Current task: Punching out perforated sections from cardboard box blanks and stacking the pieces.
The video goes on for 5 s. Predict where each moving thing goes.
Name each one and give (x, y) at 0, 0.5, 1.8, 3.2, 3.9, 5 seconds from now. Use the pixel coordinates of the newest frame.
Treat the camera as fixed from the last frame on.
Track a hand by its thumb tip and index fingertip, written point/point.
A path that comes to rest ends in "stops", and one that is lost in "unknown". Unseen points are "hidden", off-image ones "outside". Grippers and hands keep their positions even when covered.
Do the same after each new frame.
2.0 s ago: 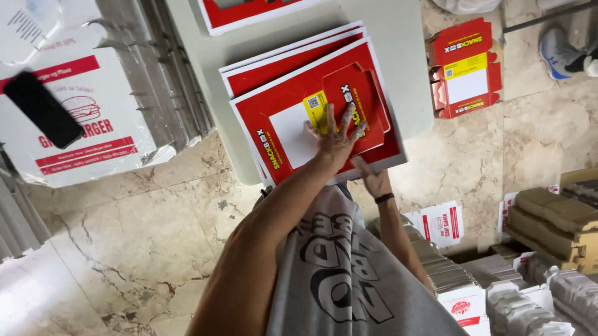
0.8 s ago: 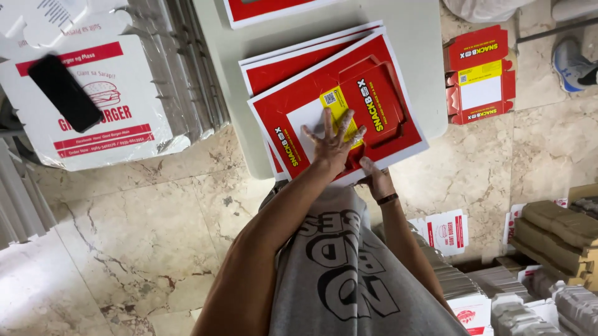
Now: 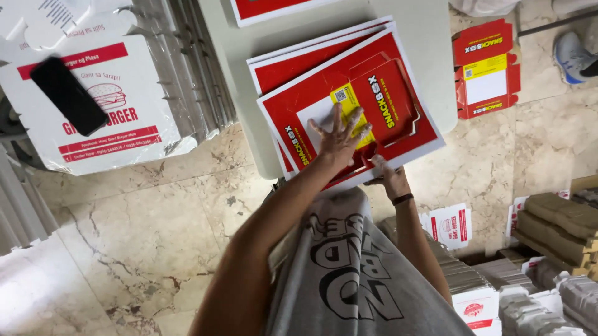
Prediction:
red Snackbox cut-out box blanks: (348, 114) (361, 102) (364, 101) (335, 109) (336, 116) (342, 120)
red and white cardboard sheet borders: (350, 114) (363, 100) (364, 106) (336, 107) (339, 112) (342, 115)
left hand: (345, 160)/(367, 124) (333, 167)/(350, 126) (323, 150)/(342, 108) (329, 167)/(332, 147) (388, 163)/(395, 120) (384, 155)/(399, 113)
right hand: (378, 157)/(377, 156) (347, 161)/(351, 160) (337, 177)/(331, 175) (383, 80)/(394, 53) (392, 164)/(386, 172) (396, 147)/(393, 172)

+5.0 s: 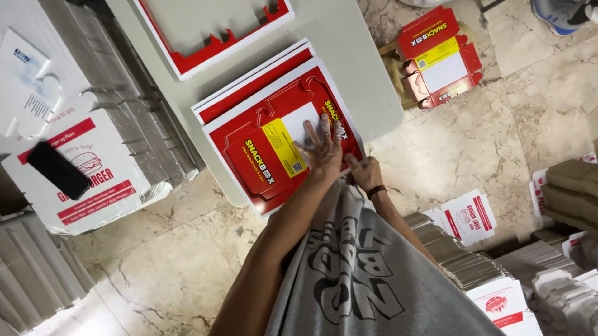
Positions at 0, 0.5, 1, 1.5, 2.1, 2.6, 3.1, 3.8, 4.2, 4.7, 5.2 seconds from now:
left hand: (334, 165)/(336, 125) (335, 161)/(340, 132) (301, 176)/(304, 140) (292, 174)/(302, 137) (291, 164)/(290, 132) (238, 138)/(227, 110) (237, 140)/(226, 106) (241, 142)/(222, 113) (235, 138)/(219, 115) (234, 139)/(219, 117) (217, 146)/(206, 123)
right hand: (342, 156)/(347, 180) (341, 170)/(351, 184) (343, 174)/(333, 185) (312, 178)/(306, 189) (315, 182)/(312, 196) (367, 142)/(383, 134) (362, 142)/(363, 143) (364, 139)/(365, 135) (363, 139)/(366, 132) (367, 138)/(373, 128) (369, 137)/(372, 125)

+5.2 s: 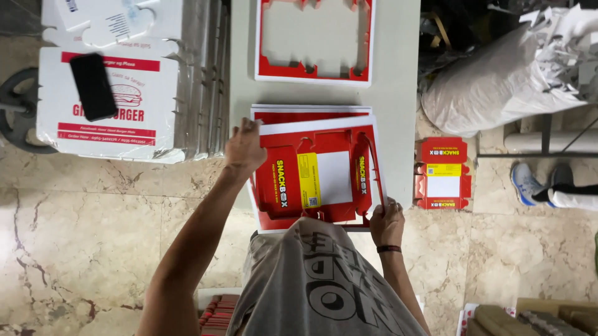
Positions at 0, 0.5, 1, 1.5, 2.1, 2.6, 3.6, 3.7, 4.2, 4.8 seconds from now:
red Snackbox cut-out box blanks: (312, 179) (312, 179) (312, 179) (312, 179) (312, 179) (312, 179) (293, 187) (287, 191) (310, 172) (405, 164)
red and white cardboard sheet borders: (318, 174) (314, 171) (318, 158) (317, 41) (314, 42) (316, 35) stops
left hand: (258, 149)/(260, 126) (260, 143)/(260, 117) (265, 122)/(263, 97) outside outside outside (254, 186)/(238, 168) (245, 186)/(237, 170) (247, 160)/(262, 133) (377, 133)/(371, 109)
right hand: (381, 207)/(387, 200) (378, 203)/(383, 196) (380, 189)/(387, 180) (375, 81)/(384, 73) (363, 67)/(375, 65) (367, 64)/(375, 70) (339, 188)/(350, 174) (337, 189)/(346, 179) (368, 197)/(368, 187) (443, 217)/(450, 209)

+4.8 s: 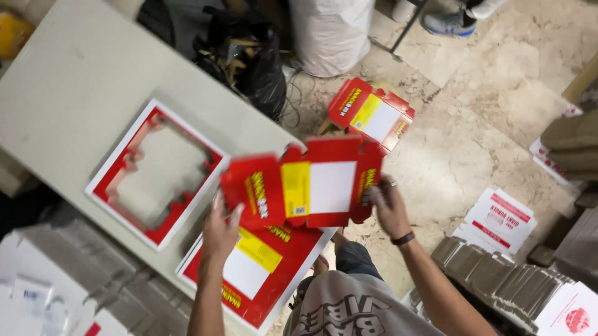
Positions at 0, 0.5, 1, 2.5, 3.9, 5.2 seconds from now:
red Snackbox cut-out box blanks: (301, 187) (377, 117) (371, 117) stops
bunch of red perforated Snackbox sheets: (254, 258) (254, 258) (254, 258) (254, 258) (256, 239) (257, 240)
left hand: (246, 208)/(227, 194) (349, 96)/(346, 85) (340, 113)/(338, 90) (318, 168)/(308, 148) (245, 307)/(227, 303) (246, 311)/(230, 302)
right hand: (371, 189)/(370, 175) (411, 141)/(414, 138) (392, 136)/(401, 140) (397, 194)/(391, 199) (309, 220)/(320, 210) (301, 236)/(309, 224)

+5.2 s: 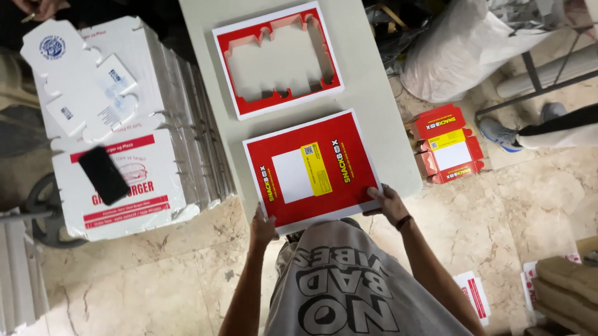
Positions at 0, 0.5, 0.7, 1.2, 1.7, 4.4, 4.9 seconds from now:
bunch of red perforated Snackbox sheets: (313, 172) (331, 200) (334, 193) (320, 185) (315, 188) (342, 155) (330, 174)
left hand: (273, 217)/(260, 204) (281, 252)/(274, 239) (255, 238)/(264, 228) (235, 175)/(245, 183) (275, 235)/(261, 220) unknown
right hand: (367, 189)/(369, 187) (392, 216)/(388, 203) (405, 189)/(392, 189) (407, 142)/(391, 153) (377, 209)/(378, 201) (326, 144)/(337, 153) (408, 203)/(398, 208)

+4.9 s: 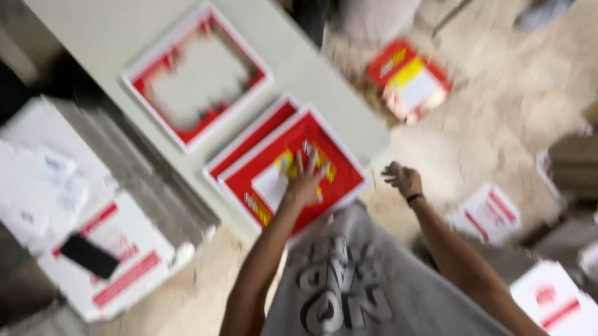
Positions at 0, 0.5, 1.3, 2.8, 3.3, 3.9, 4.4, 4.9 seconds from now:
bunch of red perforated Snackbox sheets: (292, 175) (295, 171) (296, 171) (295, 168) (299, 167) (300, 163) stops
left hand: (320, 199)/(328, 162) (321, 203)/(329, 163) (311, 207)/(321, 173) (313, 199)/(321, 174) (292, 189)/(291, 167) (280, 208)/(260, 174) (298, 224)/(294, 186) (280, 210)/(283, 169)
right hand: (390, 163)/(384, 171) (347, 187)/(338, 189) (333, 201)/(334, 197) (317, 197)/(321, 203) (333, 198)/(334, 207) (308, 224)/(313, 225) (314, 217)/(317, 222) (304, 229)/(306, 226)

